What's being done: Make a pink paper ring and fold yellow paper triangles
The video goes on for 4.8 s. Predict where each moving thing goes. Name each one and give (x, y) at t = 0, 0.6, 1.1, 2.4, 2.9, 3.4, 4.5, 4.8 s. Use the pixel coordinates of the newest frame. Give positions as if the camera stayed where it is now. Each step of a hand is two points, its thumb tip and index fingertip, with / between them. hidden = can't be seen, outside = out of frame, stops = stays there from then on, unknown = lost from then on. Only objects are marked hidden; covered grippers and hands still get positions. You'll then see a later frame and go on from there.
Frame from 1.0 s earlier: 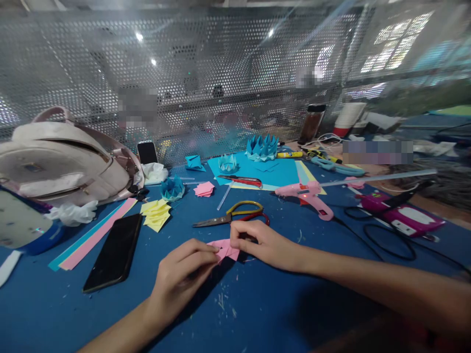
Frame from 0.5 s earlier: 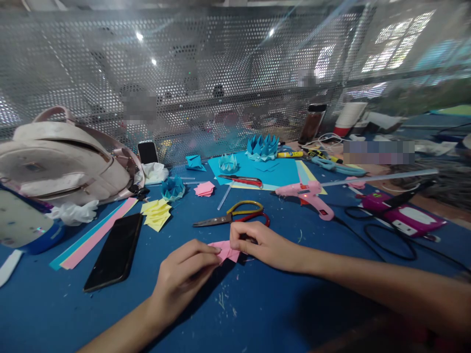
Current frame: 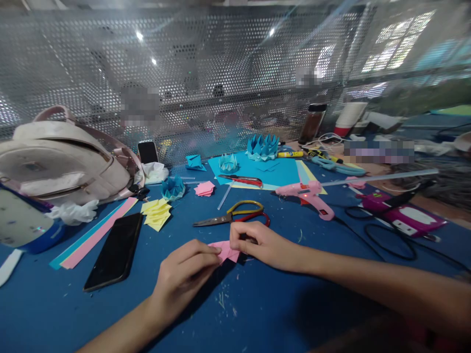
pink folded paper ring: (224, 251) (225, 252) (223, 247) (222, 246) (212, 232) stops
right hand: (226, 243)/(240, 251) (226, 245)/(240, 251) (226, 239)/(234, 246) (226, 251)/(232, 255) (232, 255)/(232, 256) stops

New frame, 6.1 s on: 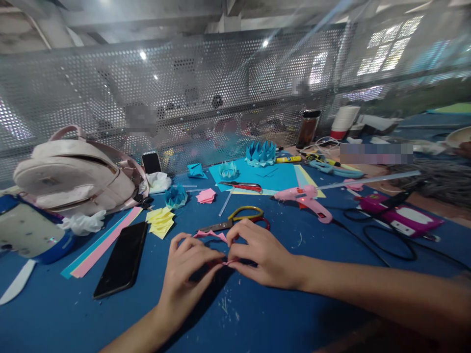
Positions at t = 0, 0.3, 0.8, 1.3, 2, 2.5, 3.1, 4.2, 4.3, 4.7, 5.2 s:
left hand: (221, 259)/(226, 259) (223, 261)/(228, 257) (220, 256)/(220, 261) (220, 259)/(220, 266) (220, 257)/(220, 265) (223, 257)/(220, 265) (219, 255)/(220, 265) (224, 257)/(220, 264) (223, 257)/(220, 265) (225, 259)/(220, 269) (222, 257)/(222, 263)

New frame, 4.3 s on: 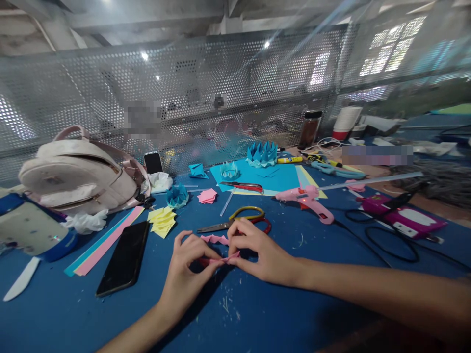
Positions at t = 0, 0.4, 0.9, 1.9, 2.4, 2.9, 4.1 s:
pink folded paper ring: (216, 247) (216, 247) (216, 244) (216, 248) (221, 250) (224, 251) (225, 265)
left hand: (225, 256)/(221, 264) (226, 259)/(221, 268) (223, 257)/(223, 263) (194, 230)/(208, 238) (208, 242)/(207, 249) (202, 241)/(199, 248) (207, 238)/(210, 257)
right hand: (230, 258)/(234, 261) (231, 261)/(235, 264) (230, 256)/(232, 257) (228, 251)/(233, 254) (237, 229)/(234, 238) (238, 234)/(247, 242) (238, 241)/(243, 256)

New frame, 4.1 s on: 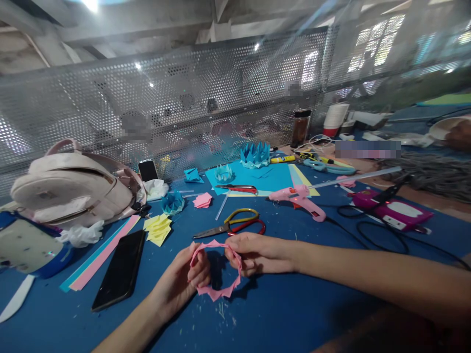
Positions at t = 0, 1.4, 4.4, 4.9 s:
pink folded paper ring: (216, 270) (207, 235) (209, 211) (209, 211)
yellow paper square: hidden hidden (159, 223) (182, 225)
left hand: (199, 244)/(203, 263) (189, 229)/(194, 220) (165, 226)/(162, 225) (173, 228)/(173, 216)
right hand: (229, 245)/(235, 260) (230, 241)/(213, 236) unknown

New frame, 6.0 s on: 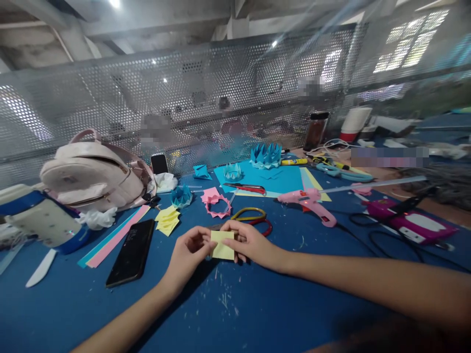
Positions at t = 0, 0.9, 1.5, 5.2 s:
yellow paper square: (222, 245) (222, 241) (221, 244) (235, 273)
right hand: (219, 242)/(221, 239) (222, 234)/(223, 230) (221, 239)/(222, 234) (261, 273)/(270, 282)

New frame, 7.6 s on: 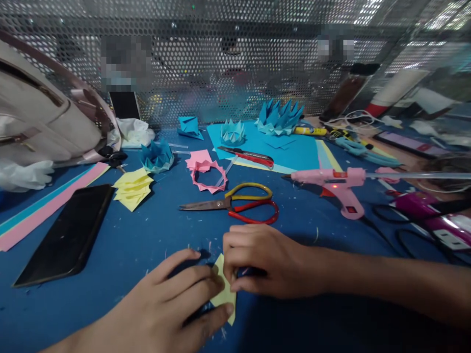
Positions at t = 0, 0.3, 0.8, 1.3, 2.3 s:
left hand: (218, 326)/(232, 313) (213, 318)/(235, 307) (213, 332)/(237, 311) (218, 328)/(233, 321) (212, 326)/(228, 317)
right hand: (228, 292)/(232, 285) (221, 289)/(230, 275) stops

